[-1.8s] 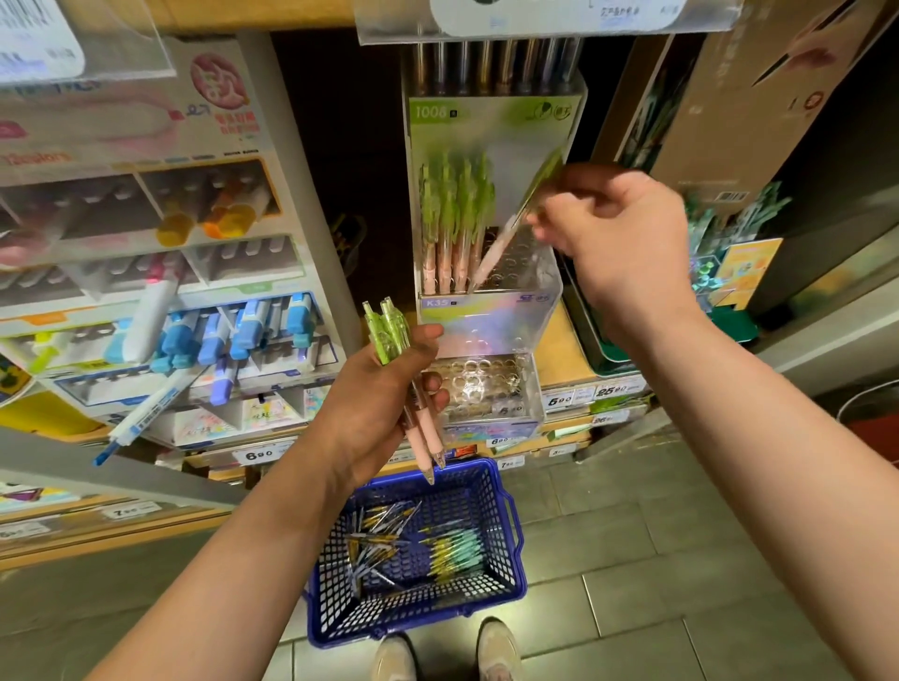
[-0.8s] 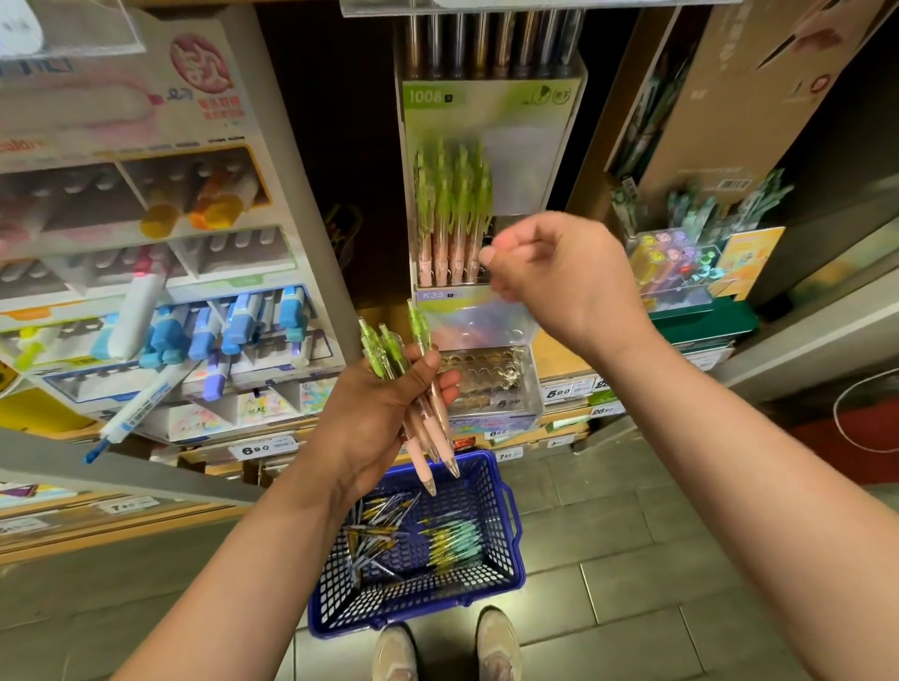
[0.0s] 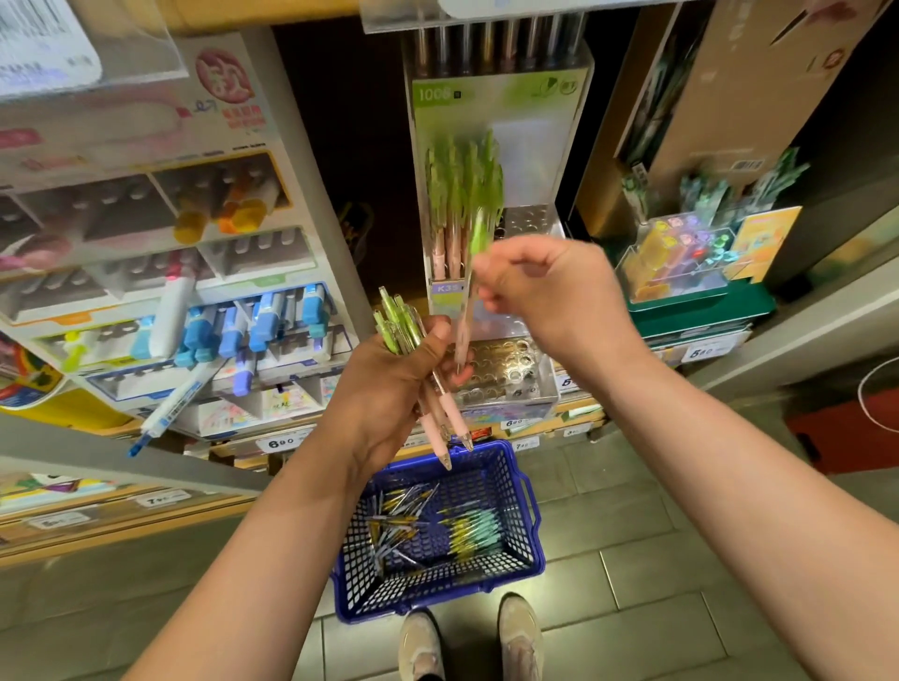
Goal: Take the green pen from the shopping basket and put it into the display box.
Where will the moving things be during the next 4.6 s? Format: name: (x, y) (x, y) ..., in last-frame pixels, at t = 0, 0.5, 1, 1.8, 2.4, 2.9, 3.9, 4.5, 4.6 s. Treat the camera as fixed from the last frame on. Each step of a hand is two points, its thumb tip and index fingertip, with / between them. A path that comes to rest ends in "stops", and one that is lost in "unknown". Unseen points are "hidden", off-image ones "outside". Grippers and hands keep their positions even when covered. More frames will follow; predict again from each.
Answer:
bunch of green pens: (423, 379) (405, 396) (409, 386) (411, 388) (420, 384) (427, 377) hidden hidden hidden
green pen with pink grip: (471, 285) (454, 209) hidden hidden hidden hidden hidden hidden hidden
green pen with pink grip: hidden (422, 382) (430, 373) (477, 251) (456, 228) hidden hidden hidden hidden
green pen with pink grip: hidden hidden hidden (415, 365) (428, 361) (438, 349) (509, 190) (477, 215) (475, 222)
green pen with pink grip: hidden hidden hidden (409, 407) (416, 406) (420, 397) (427, 394) (429, 378) (430, 374)
left hand: (445, 332)/(454, 330) (427, 341)/(419, 337) (424, 346)/(424, 336) (416, 329)/(441, 331) (427, 348)/(442, 341) (438, 343)/(448, 329) (416, 328)/(432, 343) (416, 324)/(450, 318) (416, 329)/(456, 321)
right hand: (472, 263)/(469, 272) (469, 186)/(465, 177) (444, 248)/(450, 260) (498, 205)/(498, 203) (462, 218)/(467, 209) (467, 263)/(464, 271) (533, 173)/(537, 160) (488, 196)/(490, 182) (481, 213)/(486, 201)

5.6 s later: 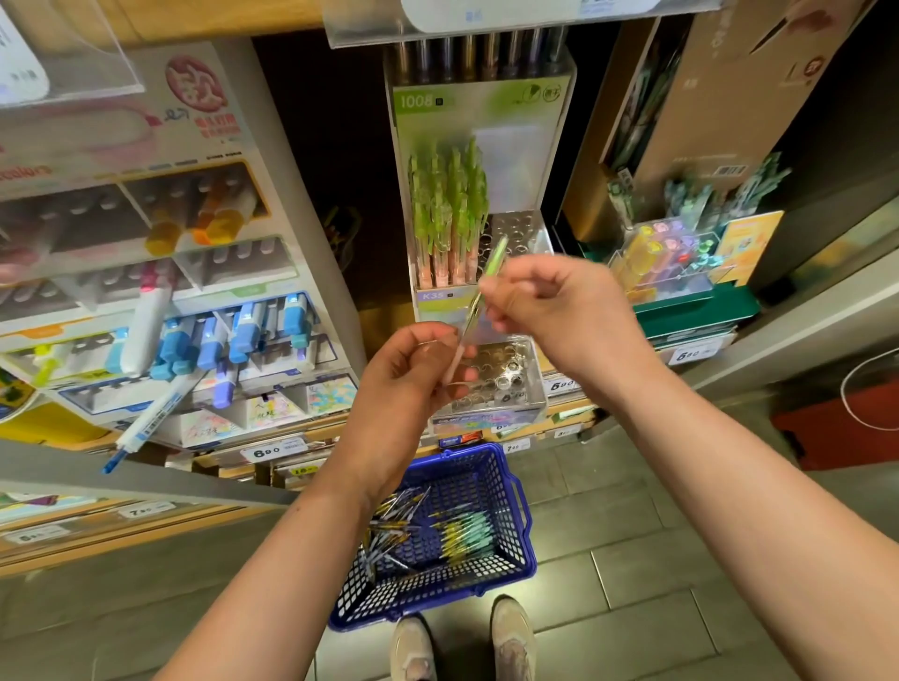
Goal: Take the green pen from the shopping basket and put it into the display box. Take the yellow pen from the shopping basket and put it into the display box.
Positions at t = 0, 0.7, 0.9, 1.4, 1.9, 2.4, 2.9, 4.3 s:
green pen with pink grip: (475, 309) (484, 230) (480, 236) (478, 239) hidden hidden hidden hidden
left hand: (450, 342)/(461, 341) (438, 351)/(455, 338) (435, 354)/(453, 339) (436, 350)/(454, 334) (417, 350)/(452, 345) (372, 508)/(397, 494) (386, 558)/(397, 549) (412, 526)/(416, 525)
right hand: (480, 286)/(484, 298) (492, 222)/(499, 207) (490, 239)/(491, 224) (492, 244)/(499, 230) (512, 303)/(499, 292) (467, 519)/(459, 497) (448, 553)/(446, 542) (418, 552)/(419, 547)

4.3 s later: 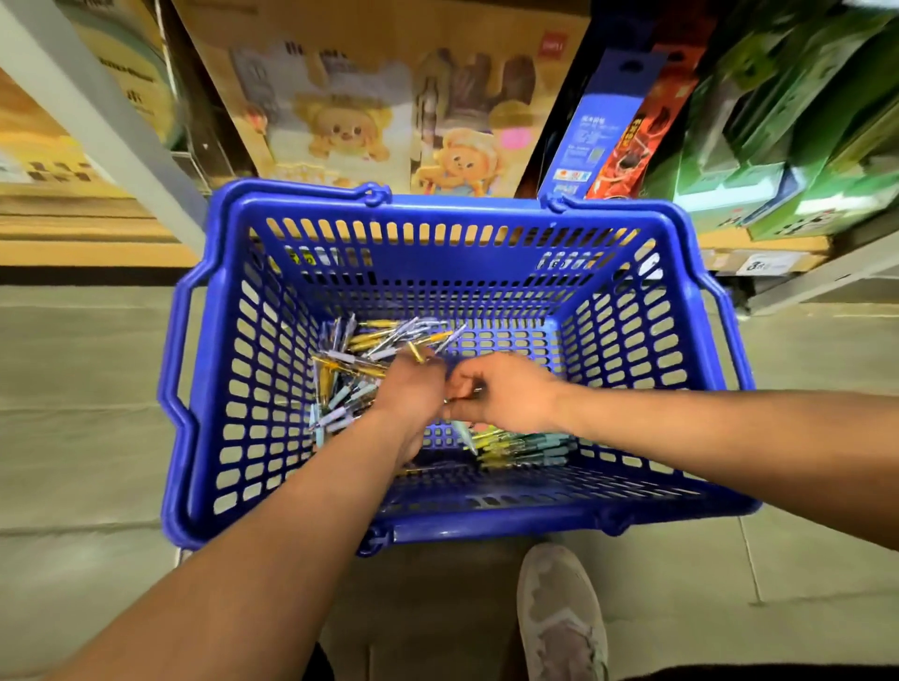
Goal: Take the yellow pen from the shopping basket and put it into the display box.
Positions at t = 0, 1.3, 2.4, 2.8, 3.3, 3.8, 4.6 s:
bunch of yellow pens: (442, 400) (413, 389) (410, 387) (414, 385) (412, 381) (415, 375) (398, 386)
yellow pen with mint grip: hidden hidden (457, 360) (419, 381) hidden hidden hidden
left hand: (437, 362)/(446, 361) (408, 346)/(418, 344) (419, 345)/(425, 347) (418, 342)/(427, 345) (436, 351)/(436, 354) (420, 347)/(428, 348) (423, 354)/(423, 360)
right hand: (442, 417)/(448, 406) (421, 372)/(419, 372) (438, 336)/(444, 337) (438, 362)/(431, 353) (538, 382)/(507, 372) (426, 365)/(430, 357) (530, 390)/(494, 380)

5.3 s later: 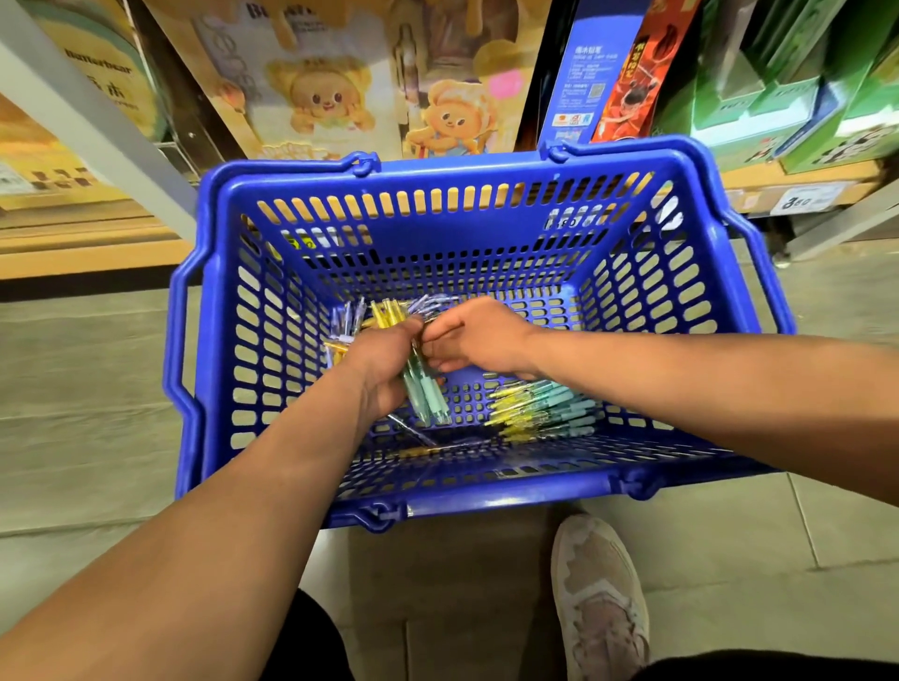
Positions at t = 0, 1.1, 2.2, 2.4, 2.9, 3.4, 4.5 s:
yellow pen with mint grip: hidden hidden (529, 382) (489, 339) (424, 350) hidden hidden
right hand: (426, 353)/(420, 347) (470, 345)/(472, 335) (553, 371)/(557, 377) (495, 345)/(500, 345) (435, 341)/(428, 338) (542, 383)/(536, 387) (462, 319)/(458, 322)

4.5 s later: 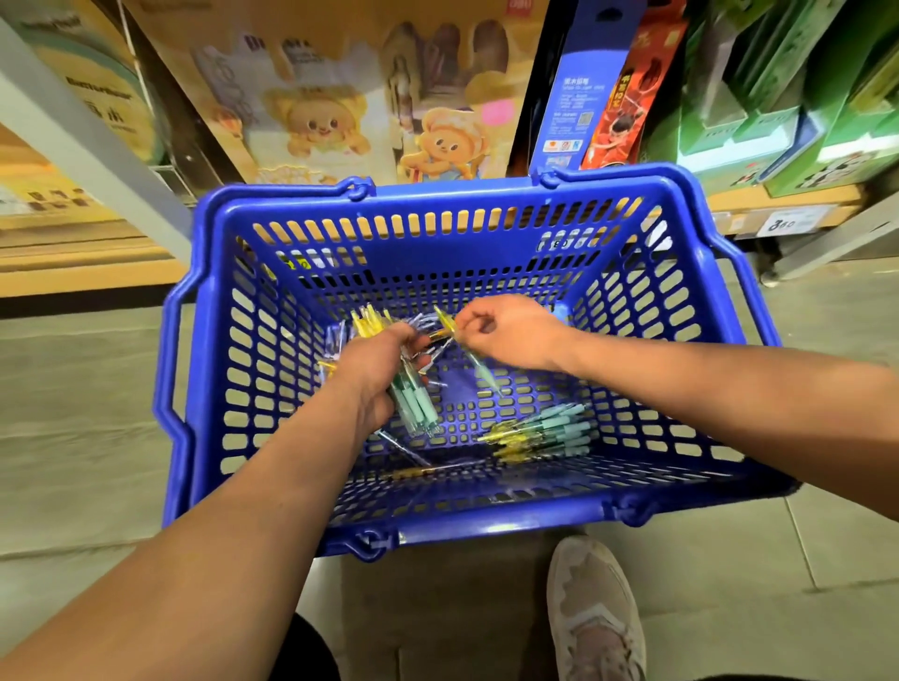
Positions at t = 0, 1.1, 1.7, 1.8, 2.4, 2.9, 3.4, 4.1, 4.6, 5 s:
bunch of yellow pens: (398, 368) (398, 376) (429, 386) (438, 385) (416, 408) hidden hidden hidden hidden hidden
yellow pen with mint grip: hidden hidden (519, 423) (515, 419) (529, 361) hidden hidden hidden hidden hidden
left hand: (414, 332)/(422, 334) (419, 332)/(414, 345) (461, 355)/(455, 364) (470, 351)/(468, 362) (448, 357)/(451, 359) unknown
right hand: (456, 338)/(453, 341) (552, 425)/(535, 427) (522, 417)/(505, 422) (500, 406)/(488, 402) (520, 331)/(520, 325) unknown

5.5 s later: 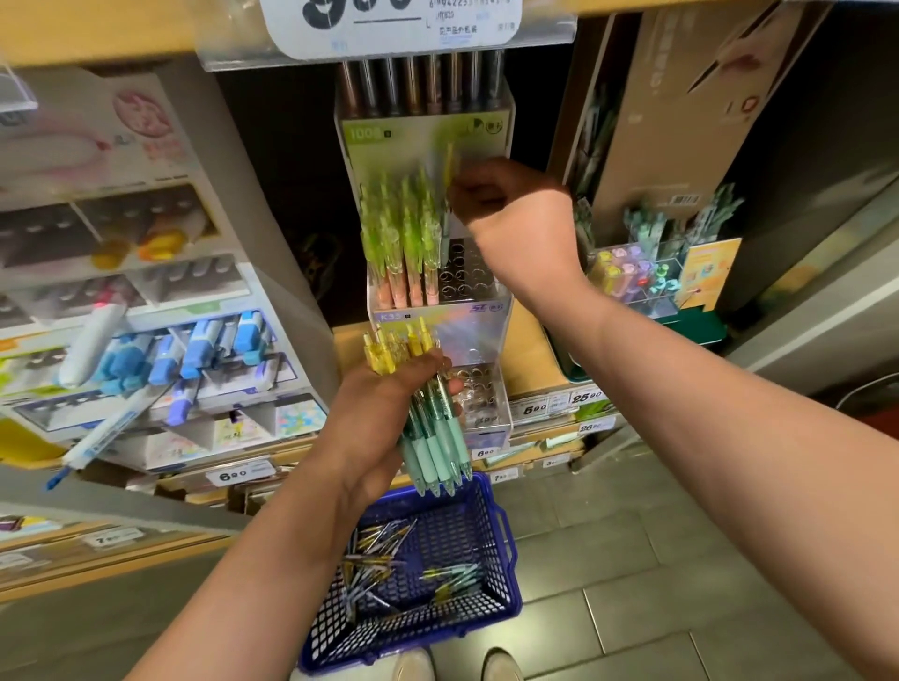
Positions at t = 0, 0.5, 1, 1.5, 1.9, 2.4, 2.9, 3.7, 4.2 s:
bunch of yellow pens: (423, 407) (430, 396) (429, 382) (429, 396) stops
yellow pen with mint grip: hidden hidden (454, 356) (501, 166) (463, 214) stops
yellow pen with mint grip: hidden hidden hidden hidden hidden (452, 366) (460, 342) (481, 197) (477, 224)
left hand: (441, 356)/(446, 358) (450, 341)/(454, 332) (451, 329)/(455, 317) (444, 342)/(449, 343) (449, 340)/(456, 336) (457, 334)/(462, 320) (464, 334)/(466, 327) (445, 334)/(451, 341) (462, 338)/(463, 330)
right hand: (458, 198)/(453, 187) (459, 254)/(460, 268) (450, 318)/(447, 322) (517, 160)/(515, 141) (472, 195)/(468, 193) (437, 307)/(452, 328) (450, 310)/(464, 333) (486, 194)/(483, 197) (453, 274)/(483, 297)

